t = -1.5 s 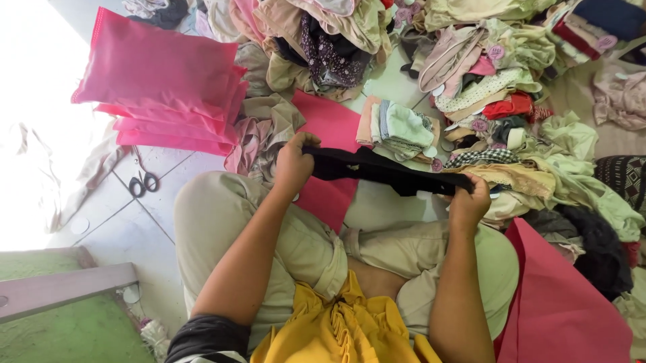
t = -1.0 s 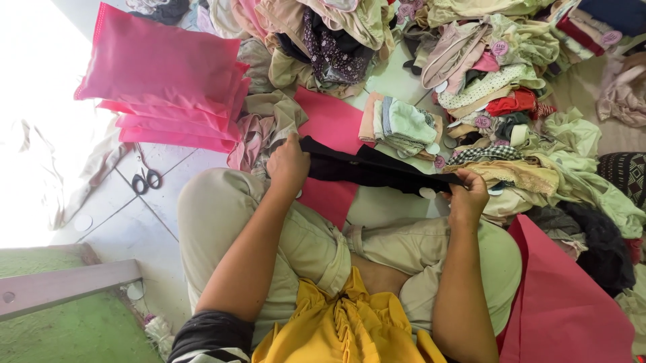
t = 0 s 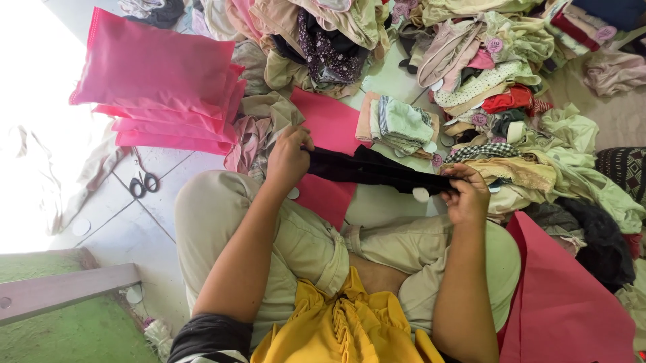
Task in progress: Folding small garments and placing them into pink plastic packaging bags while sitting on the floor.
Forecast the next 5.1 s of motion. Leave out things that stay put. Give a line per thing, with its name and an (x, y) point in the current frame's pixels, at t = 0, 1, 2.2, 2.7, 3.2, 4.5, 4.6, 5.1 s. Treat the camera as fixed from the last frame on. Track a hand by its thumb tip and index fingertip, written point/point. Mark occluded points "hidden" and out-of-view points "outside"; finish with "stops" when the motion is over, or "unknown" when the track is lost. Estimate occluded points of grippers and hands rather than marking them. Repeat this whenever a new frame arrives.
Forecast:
black underwear: (376, 170) (399, 177) (382, 196) (373, 183) (381, 196) (350, 174) (351, 186) (354, 175)
left hand: (302, 153)/(311, 150) (331, 178)/(327, 185) (302, 144)/(301, 148) (376, 195)/(385, 180) (383, 209)/(379, 188) (313, 202)/(325, 198) (320, 216)/(329, 209) (327, 167)/(328, 162)
right hand: (453, 178)/(458, 167) (481, 172)/(487, 163) (488, 164)/(490, 165) (376, 191)/(387, 171) (392, 190)/(385, 179) (395, 218)/(385, 211) (386, 228)/(377, 221) (387, 175)/(387, 178)

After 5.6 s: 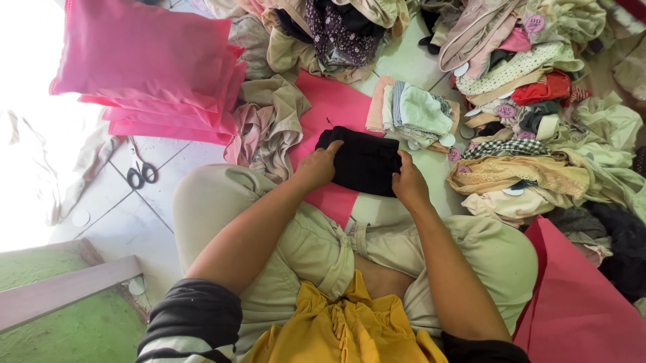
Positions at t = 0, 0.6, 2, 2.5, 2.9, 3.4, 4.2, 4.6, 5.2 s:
black underwear: (362, 160) (360, 160) (458, 107) (422, 110) (425, 109) (425, 107) (405, 114) (417, 110) (417, 110)
beige underwear: (275, 121) (275, 121) (275, 121) (275, 121) (275, 121) (275, 121) (275, 121) (267, 102) (294, 158)
left hand: (328, 165)/(337, 144) (337, 174)/(339, 172) (421, 87)/(425, 83) (387, 126)/(395, 119) (404, 115)/(408, 99) (417, 115)/(418, 93) (333, 143)/(332, 125) (291, 122)/(296, 103) (367, 173)/(369, 167)
right hand: (397, 175)/(403, 153) (372, 203)/(367, 169) (492, 122)/(482, 109) (445, 146)/(434, 131) (438, 135)/(435, 128) (423, 119)/(439, 98) (416, 135)/(432, 117) (382, 180)/(388, 165) (345, 201)/(342, 183)

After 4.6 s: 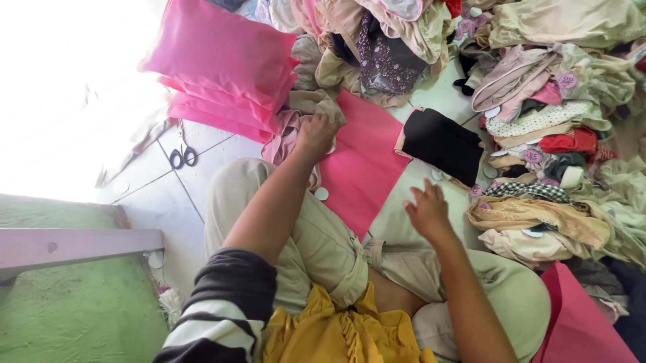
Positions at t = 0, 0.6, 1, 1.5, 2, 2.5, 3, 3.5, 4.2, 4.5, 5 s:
beige underwear: (313, 114) (345, 158) (387, 198) (459, 237) (407, 247) (423, 286) (454, 267) (469, 269) (415, 189) (391, 181) (393, 181)
left hand: (327, 137)/(336, 120) (400, 190)/(402, 184) (425, 190)/(420, 187) (369, 159)/(370, 151) (336, 154)/(340, 149) (344, 168)/(346, 163) (367, 163)/(379, 170) (383, 191)/(387, 190) (398, 265)/(404, 255) (389, 248)/(387, 238) (347, 156)/(345, 151)
right hand: (405, 204)/(412, 190) (372, 214)/(372, 197) (408, 207)/(424, 188) (533, 234)/(527, 227) (467, 269)/(451, 271) (513, 323)/(506, 309) (527, 260)/(517, 251) (573, 254)/(557, 251) (497, 207)/(497, 195) (448, 204)/(446, 191) (397, 222)/(400, 214)

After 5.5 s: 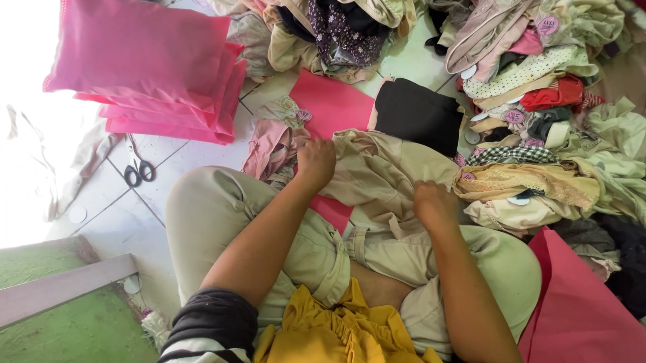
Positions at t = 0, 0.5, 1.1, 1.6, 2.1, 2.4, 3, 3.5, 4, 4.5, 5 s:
beige underwear: (382, 176) (379, 176) (376, 188) (412, 168) (429, 230) (390, 186) (368, 155) (369, 156) (365, 160) (377, 154) (378, 161)
left hand: (326, 151)/(324, 149) (317, 150)/(317, 150) (358, 186)/(362, 183) (361, 167)/(366, 147) (338, 188)/(337, 176) (341, 103)/(342, 103) (323, 200)/(321, 198) (318, 149)/(313, 135) (308, 144)/(304, 137) (389, 205)/(397, 186) (329, 199)/(340, 182)
right hand: (423, 194)/(419, 194) (377, 209)/(364, 198) (417, 196)/(431, 183) (482, 184)/(488, 165) (547, 220)/(565, 212) (503, 145)/(512, 138) (419, 218)/(418, 220) (409, 219)/(408, 213) (408, 215)/(410, 210) (411, 218)/(411, 210) (415, 221)/(408, 207)

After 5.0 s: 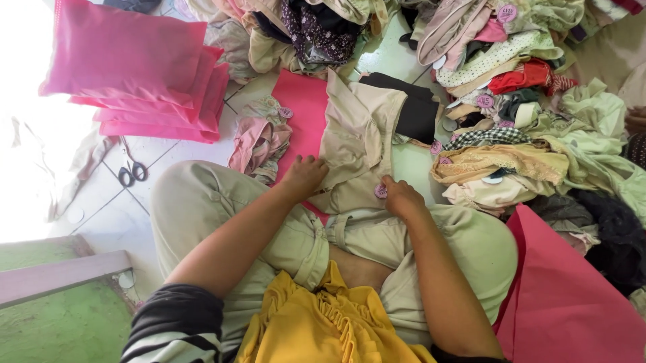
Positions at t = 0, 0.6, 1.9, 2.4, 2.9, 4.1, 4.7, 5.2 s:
beige underwear: (355, 144) (356, 146) (350, 152) (351, 160) (350, 163) (356, 168) (352, 160) (351, 178)
left hand: (313, 185)/(322, 168) (323, 193)/(340, 183) (311, 158)/(314, 150) (311, 162)/(309, 145) (338, 201)/(334, 164) (333, 132)/(330, 118) (323, 123)/(327, 111) (316, 166)/(319, 160)
right hand: (393, 197)/(386, 185) (393, 198)/(381, 196) (387, 172)/(392, 172) (387, 188)/(397, 179) (372, 200)/(370, 183) (393, 143)/(399, 139) (401, 147)/(396, 136) (396, 186)/(383, 183)

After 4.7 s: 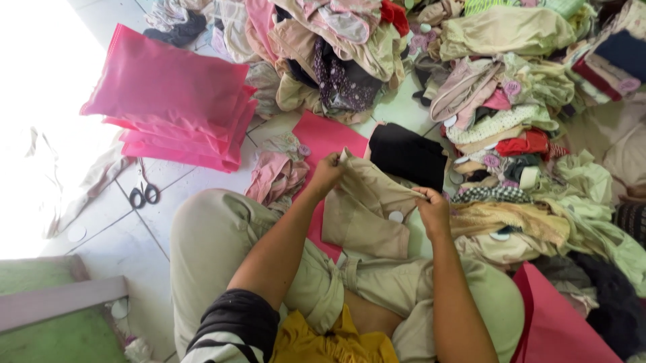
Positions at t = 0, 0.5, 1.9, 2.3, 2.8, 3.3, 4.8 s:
beige underwear: (368, 209) (364, 225) (362, 222) (370, 231) (367, 226) (369, 221) (373, 242)
left hand: (344, 171)/(348, 159) (329, 208)/(332, 202) (350, 235)/(340, 197) (356, 241)/(342, 196) (349, 249)/(343, 205) (352, 241)/(342, 201) (368, 211)/(376, 221)
right hand: (417, 202)/(413, 191) (410, 239)/(397, 234) (366, 249)/(392, 213) (385, 230)/(418, 215) (389, 242)/(407, 228) (391, 226)/(395, 208) (402, 217)/(407, 207)

